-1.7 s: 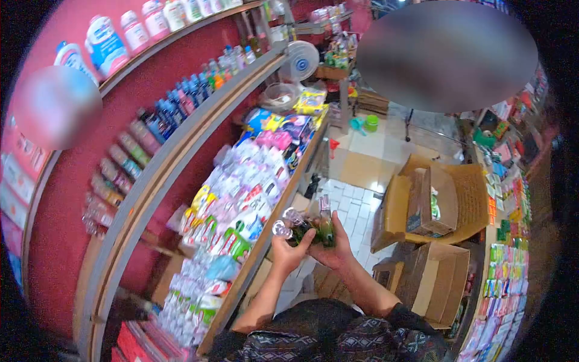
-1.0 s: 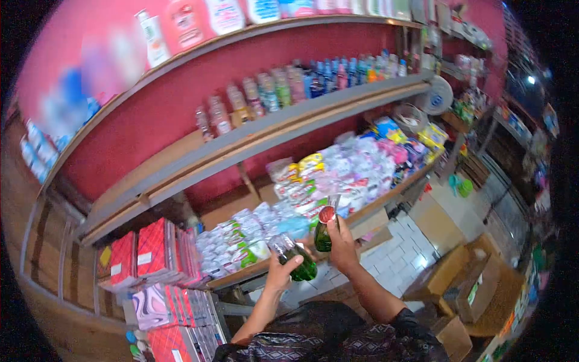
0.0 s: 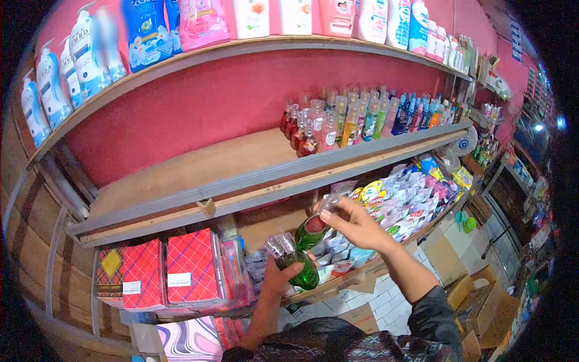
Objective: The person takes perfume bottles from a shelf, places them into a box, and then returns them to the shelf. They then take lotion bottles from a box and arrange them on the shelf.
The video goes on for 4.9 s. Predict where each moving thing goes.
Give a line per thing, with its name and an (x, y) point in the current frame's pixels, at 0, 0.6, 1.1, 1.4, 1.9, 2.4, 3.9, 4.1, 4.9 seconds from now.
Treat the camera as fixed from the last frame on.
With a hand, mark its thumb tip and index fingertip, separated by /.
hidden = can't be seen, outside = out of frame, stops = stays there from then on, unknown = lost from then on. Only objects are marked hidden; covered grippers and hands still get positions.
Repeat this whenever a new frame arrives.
green perfume bottle: (312, 228) (285, 129) (285, 146) stops
green perfume bottle: (300, 263) (275, 267) (282, 271) (282, 273) (282, 269) (283, 263) (326, 192) (314, 193) (306, 189)
green perfume bottle: (287, 262) (260, 270) (267, 276) (267, 277) (264, 271) (266, 265) (279, 229) (283, 230) (275, 226)
left hand: (301, 267)/(298, 245) (278, 269)/(263, 242) (286, 274)/(268, 253) (286, 272)/(269, 254) (287, 269)/(270, 251) (287, 261)/(269, 243) (306, 222)/(287, 200) (308, 220)/(298, 207) (301, 213)/(290, 201)
right hand: (322, 216)/(318, 211) (283, 114)/(288, 105) (282, 132)/(284, 124) (283, 136)/(284, 126) (283, 137)/(285, 129) (284, 139)/(284, 130) (329, 189)/(313, 178) (329, 188)/(308, 170) (316, 179)/(295, 158)

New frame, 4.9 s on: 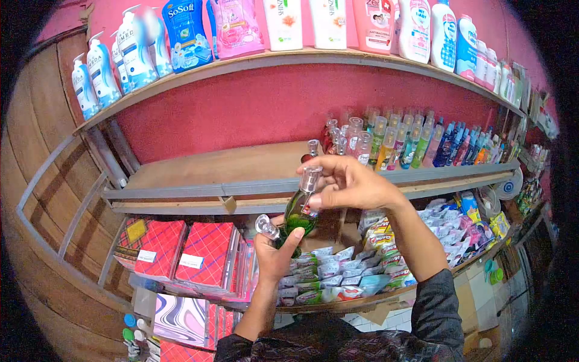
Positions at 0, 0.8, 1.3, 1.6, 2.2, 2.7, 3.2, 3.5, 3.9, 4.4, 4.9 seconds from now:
green perfume bottle: (301, 209) (294, 149) (304, 127) (302, 140) stops
green perfume bottle: (273, 236) (267, 240) (253, 253) (253, 255) (254, 252) (257, 251) (261, 250) (264, 248) (268, 234) (292, 208) (301, 199)
left hand: (301, 230)/(295, 216) (287, 231)/(280, 216) (271, 247)/(268, 239) (271, 248)/(266, 242) (273, 244)/(268, 239) (277, 244)/(272, 238) (282, 243)/(277, 236) (284, 242)/(280, 235) (288, 231)/(283, 224) (312, 216)/(282, 184) (323, 228)/(290, 198)
right hand: (315, 201)/(301, 176) (301, 128)/(306, 128) (306, 114)/(313, 107) (307, 131)/(312, 124) (313, 139)/(315, 132) (314, 140)/(314, 134) (311, 139)/(312, 133) (311, 139)/(311, 132) (305, 122)/(309, 111) (290, 203)/(291, 195) (304, 181)/(311, 177)

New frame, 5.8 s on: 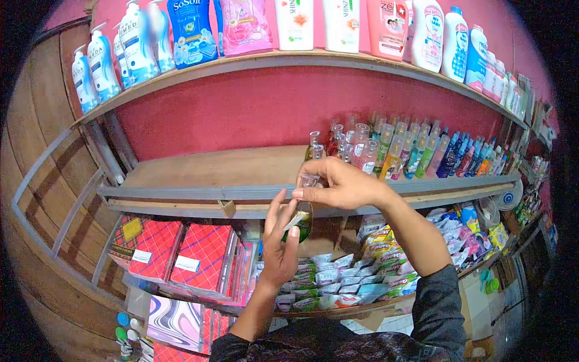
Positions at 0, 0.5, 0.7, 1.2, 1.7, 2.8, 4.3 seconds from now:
green perfume bottle: (299, 217) (298, 200) (299, 196) (300, 113) (312, 130) (312, 137) hidden
left hand: (295, 227)/(295, 199) (286, 227)/(273, 201) (291, 215)/(279, 191) (279, 225)/(277, 213) (274, 244)/(274, 236) (298, 247)/(296, 239) (362, 340)/(366, 335)
right hand: (298, 198)/(306, 193) (297, 176)/(309, 179) (298, 173)/(308, 176) (303, 95)/(313, 99) (310, 121)/(315, 119) (315, 130)/(318, 126) outside

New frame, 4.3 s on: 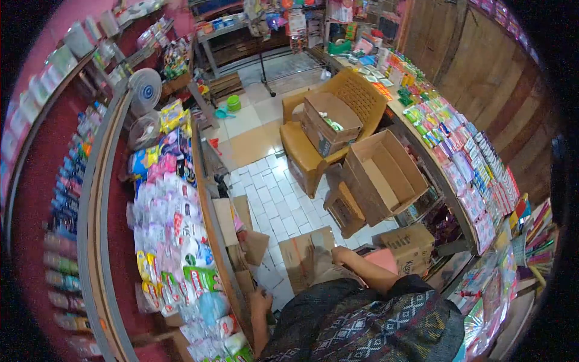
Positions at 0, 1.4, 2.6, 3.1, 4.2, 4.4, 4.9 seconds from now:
left hand: (271, 294)/(264, 288) (256, 188)/(251, 191) (323, 106)/(322, 105) (343, 134)/(346, 135) (328, 143)/(328, 144) (325, 151)/(327, 153) (328, 140)/(328, 141)
right hand: (334, 263)/(335, 258) (333, 151)/(334, 152) (335, 126)/(339, 124) (335, 124)/(342, 122) (344, 124)/(347, 128) (341, 125)/(343, 128) (342, 124)/(341, 126)

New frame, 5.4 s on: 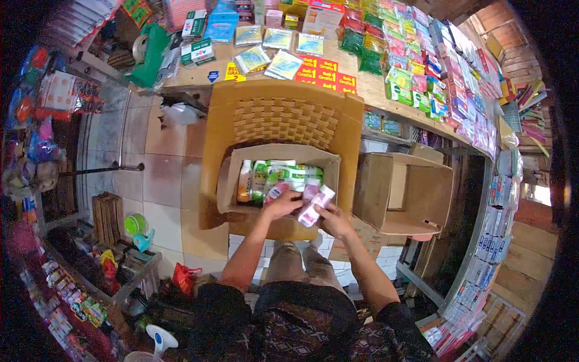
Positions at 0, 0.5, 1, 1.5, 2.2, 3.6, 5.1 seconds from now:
pink bottle with white cap: (316, 206) (314, 211) (313, 212) (327, 218) (398, 290) (445, 340) outside
purple bottle with white cap: (309, 191) (308, 202) (308, 202) (320, 213) (413, 292) (447, 333) (451, 356)
white and orange lotion bottle: (244, 181) (244, 181) (246, 175) (271, 196) (408, 297) (458, 334) (461, 355)
left hand: (307, 202)/(308, 200) (260, 181)/(255, 181) (256, 179)/(247, 174) (275, 191)/(278, 189) (395, 283)/(398, 276) (451, 331)/(446, 330) (457, 352)/(453, 350)
right hand: (316, 207)/(313, 207) (313, 213)/(310, 211) (313, 211)/(309, 210) (329, 218)/(322, 215) (407, 298)/(402, 289) (449, 344)/(446, 346) outside

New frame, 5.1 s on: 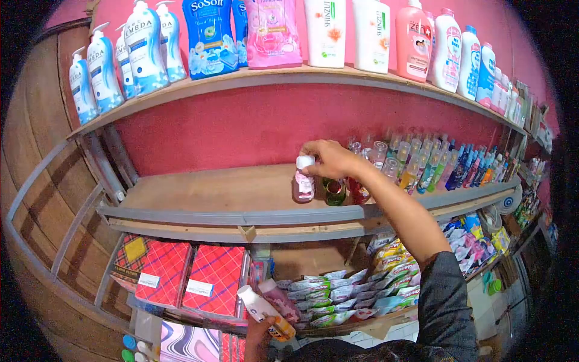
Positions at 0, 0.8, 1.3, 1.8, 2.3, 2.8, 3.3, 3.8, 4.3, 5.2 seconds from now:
purple bottle with white cap: (280, 301) (290, 305) (284, 294) (299, 271) (289, 210) (280, 165) (297, 167) (302, 162) stops
white and orange lotion bottle: (266, 313) (275, 318) (271, 310) (280, 290) (260, 289) (255, 290) (250, 286) (253, 285) (258, 288) (261, 289)
left hand: (274, 318)/(266, 307) (285, 322)/(274, 309) (284, 318)/(273, 295) (295, 300)/(287, 275) (277, 296)/(278, 276) (273, 297)/(269, 280) (269, 292)/(265, 277) (272, 293)/(267, 277) (277, 296)/(271, 279) (281, 296)/(274, 279)
right hand: (308, 170)/(307, 159) (307, 181)/(308, 168) (311, 173)/(307, 151) (296, 265)/(281, 248) (306, 190)/(293, 174) (286, 155)/(281, 141) (306, 158)/(301, 148) stops

